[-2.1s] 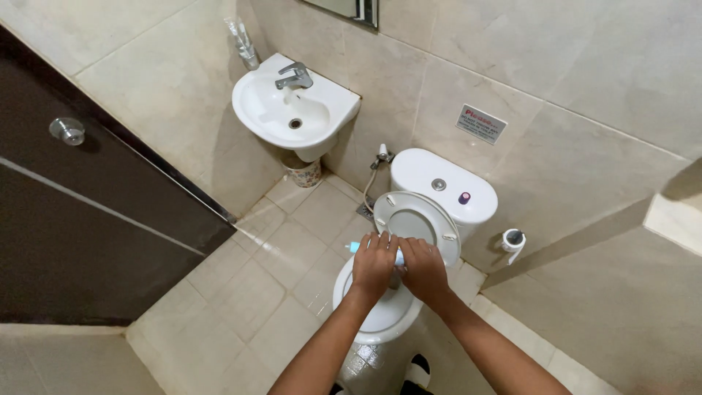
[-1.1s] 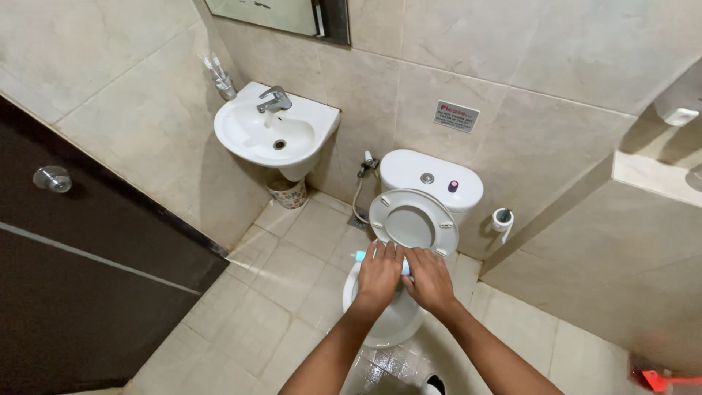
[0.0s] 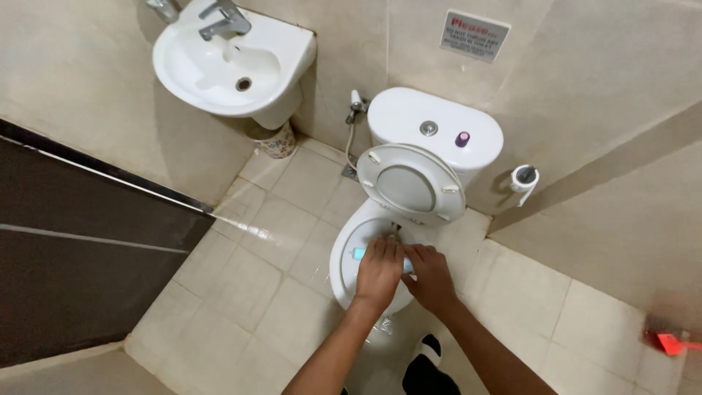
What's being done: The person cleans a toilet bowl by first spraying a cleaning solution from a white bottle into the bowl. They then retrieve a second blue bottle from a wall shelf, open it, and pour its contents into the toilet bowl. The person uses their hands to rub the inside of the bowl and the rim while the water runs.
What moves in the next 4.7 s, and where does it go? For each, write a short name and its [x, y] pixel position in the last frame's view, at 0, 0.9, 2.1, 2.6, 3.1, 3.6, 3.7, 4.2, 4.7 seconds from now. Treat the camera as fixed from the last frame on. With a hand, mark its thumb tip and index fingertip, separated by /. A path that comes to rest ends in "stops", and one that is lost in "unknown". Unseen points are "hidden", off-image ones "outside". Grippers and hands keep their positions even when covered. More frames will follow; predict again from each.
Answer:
light blue toilet cleaner bottle: [399, 262] [392, 258] [402, 241] [401, 237] [399, 236] [391, 237] [389, 239] [382, 265] [395, 288]
left hand: [393, 265]/[396, 245] [394, 263]/[394, 250] [399, 240]/[401, 236] [398, 237]/[399, 231] [394, 238]/[397, 233] [386, 238]/[388, 233] [384, 240]/[385, 236] [376, 268]/[377, 265] [398, 294]/[392, 289]
right hand: [403, 277]/[402, 249] [401, 261]/[398, 249] [410, 249]/[409, 241] [407, 246]/[407, 235] [405, 245]/[406, 238] [396, 245]/[398, 235] [393, 247]/[394, 236] [389, 272]/[380, 256] [401, 289]/[398, 284]

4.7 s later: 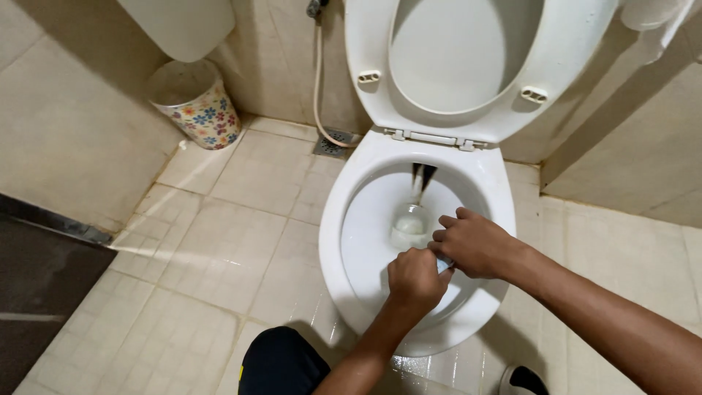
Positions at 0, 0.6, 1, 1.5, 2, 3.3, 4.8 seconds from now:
light blue toilet cleaner bottle: [441, 262] [463, 268] [463, 263] [415, 243] [407, 198] [425, 200] [404, 199]
left hand: [452, 272]/[436, 268] [476, 278]/[461, 266] [470, 270]/[457, 263] [420, 258]/[405, 248] [422, 256]/[401, 204] [440, 255]/[420, 206] [434, 250]/[405, 205]
right hand: [454, 260]/[446, 254] [475, 271]/[480, 256] [469, 269]/[469, 250] [427, 257]/[417, 234] [419, 212]/[421, 195] [436, 213]/[439, 194] [417, 211]/[417, 192]

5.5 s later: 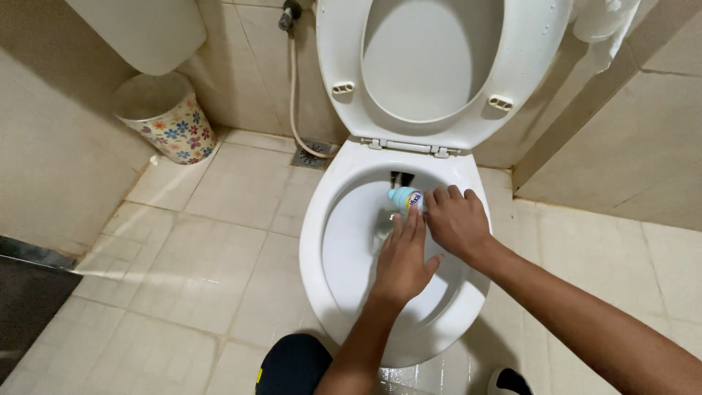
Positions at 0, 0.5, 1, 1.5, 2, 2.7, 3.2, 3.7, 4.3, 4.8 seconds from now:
light blue toilet cleaner bottle: [420, 203] [409, 197] [396, 202] [391, 229] [402, 255] [435, 264] [430, 234] [425, 210] [377, 201] [391, 204]
left hand: [439, 259]/[418, 214] [435, 260]/[414, 216] [410, 250]/[387, 205] [390, 243]/[376, 209] [411, 274]/[389, 269] [449, 274]/[449, 264] [427, 239]/[423, 253] [422, 212]/[418, 213] [377, 210]/[374, 214] [387, 210]/[381, 201]
right hand: [431, 215]/[434, 200] [419, 210]/[426, 199] [414, 210]/[409, 193] [399, 240]/[389, 215] [422, 266]/[396, 247] [450, 272]/[458, 262] [441, 237]/[444, 236] [438, 209]/[440, 205] [393, 207]/[384, 192] [403, 211]/[402, 194]

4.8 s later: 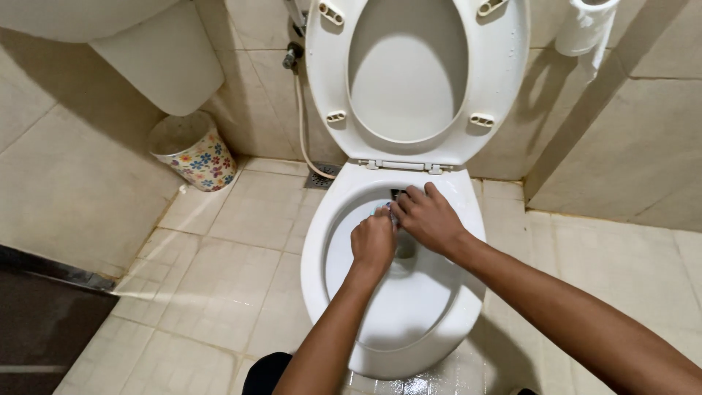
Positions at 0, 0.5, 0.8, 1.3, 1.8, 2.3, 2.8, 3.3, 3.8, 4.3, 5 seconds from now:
light blue toilet cleaner bottle: [394, 216] [434, 233] [425, 248] [410, 277] [369, 245] [394, 214] [439, 223] [436, 224] [390, 221] [375, 220] [428, 225]
left hand: [391, 223]/[385, 215] [441, 240]/[437, 231] [442, 264]/[430, 267] [414, 292]/[401, 290] [383, 267]/[358, 237] [416, 267]/[396, 221] [456, 280]/[438, 230] [454, 280]/[434, 230] [414, 271]/[387, 224] [408, 268]/[373, 226] [451, 277]/[425, 230]
right hand: [405, 223]/[403, 206] [439, 239]/[450, 227] [443, 262]/[456, 252] [420, 281]/[411, 274] [381, 252]/[372, 234] [407, 228]/[403, 209] [452, 239]/[451, 218] [451, 239]/[450, 222] [404, 234]/[402, 215] [390, 230]/[384, 211] [441, 239]/[440, 221]

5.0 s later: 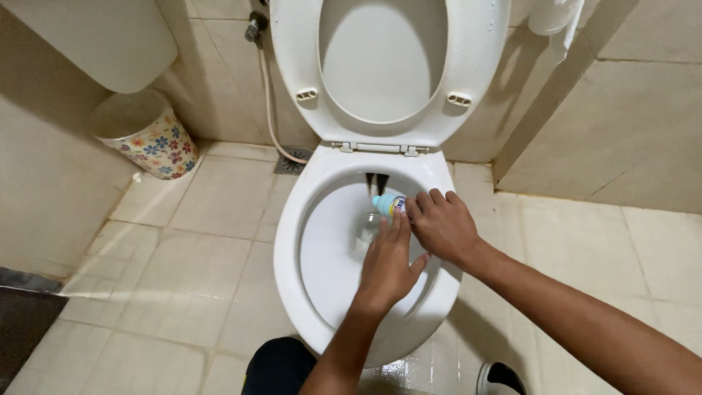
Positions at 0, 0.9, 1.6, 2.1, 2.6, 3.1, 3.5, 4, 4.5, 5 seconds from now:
light blue toilet cleaner bottle: [403, 207] [362, 202] [411, 203] [364, 202] [353, 224] [387, 261] [406, 266] [407, 218] [406, 208] [413, 254]
left hand: [427, 259]/[400, 213] [391, 251]/[360, 208] [434, 263]/[413, 214] [391, 255]/[368, 214] [361, 242]/[341, 207] [397, 272]/[393, 255] [420, 277]/[414, 265] [416, 261]/[405, 228] [419, 259]/[401, 210] [412, 256]/[411, 249]
right hand: [416, 221]/[415, 203] [374, 213]/[370, 193] [426, 215]/[427, 200] [379, 213]/[377, 197] [365, 232]/[355, 213] [408, 268]/[384, 253] [420, 271]/[424, 261] [426, 226]/[426, 219] [424, 215]/[423, 208] [426, 245]/[417, 247]

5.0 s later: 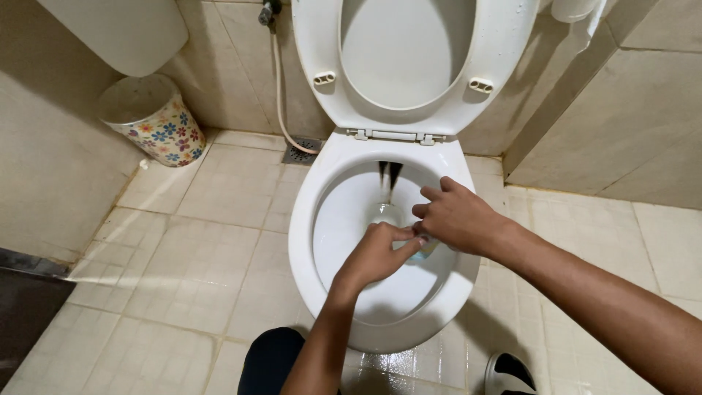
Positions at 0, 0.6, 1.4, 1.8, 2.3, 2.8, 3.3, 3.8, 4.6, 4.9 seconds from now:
light blue toilet cleaner bottle: [422, 241] [387, 251] [397, 248] [401, 247] [387, 239] [398, 257] stops
left hand: [422, 242]/[420, 236] [385, 247]/[379, 246] [447, 255]/[429, 229] [419, 260]/[406, 256] [396, 250]/[382, 248] [413, 254]/[401, 256] [407, 254]/[392, 258] [405, 252]/[390, 257] [409, 257]/[392, 260] [410, 257]/[392, 260]
right hand: [435, 232]/[426, 234] [404, 259]/[377, 242] [436, 219]/[439, 219] [422, 242]/[408, 240] [399, 253]/[377, 236] [418, 257]/[408, 245] [414, 264]/[393, 250] [412, 259]/[394, 249] stops

